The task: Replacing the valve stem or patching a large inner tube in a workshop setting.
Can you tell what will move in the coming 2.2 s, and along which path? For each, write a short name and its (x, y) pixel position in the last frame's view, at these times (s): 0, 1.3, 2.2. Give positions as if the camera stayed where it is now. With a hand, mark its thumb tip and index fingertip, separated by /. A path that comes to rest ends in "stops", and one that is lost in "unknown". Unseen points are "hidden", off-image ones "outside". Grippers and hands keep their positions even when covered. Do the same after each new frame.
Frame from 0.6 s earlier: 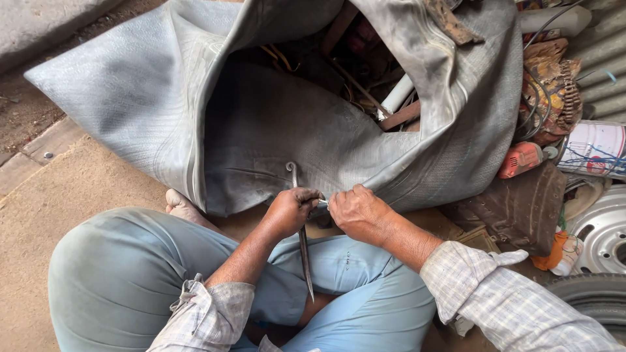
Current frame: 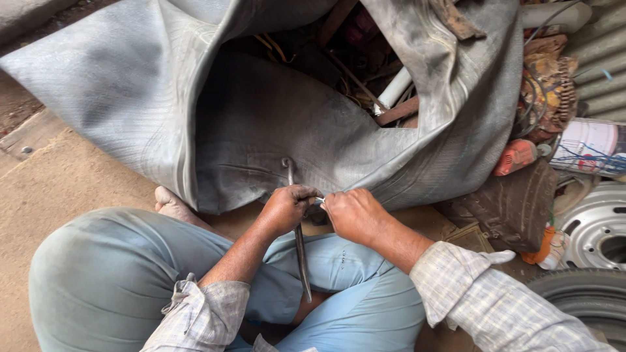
right hand: (328, 207)/(337, 208) (329, 193)/(329, 209) (366, 184)/(361, 187)

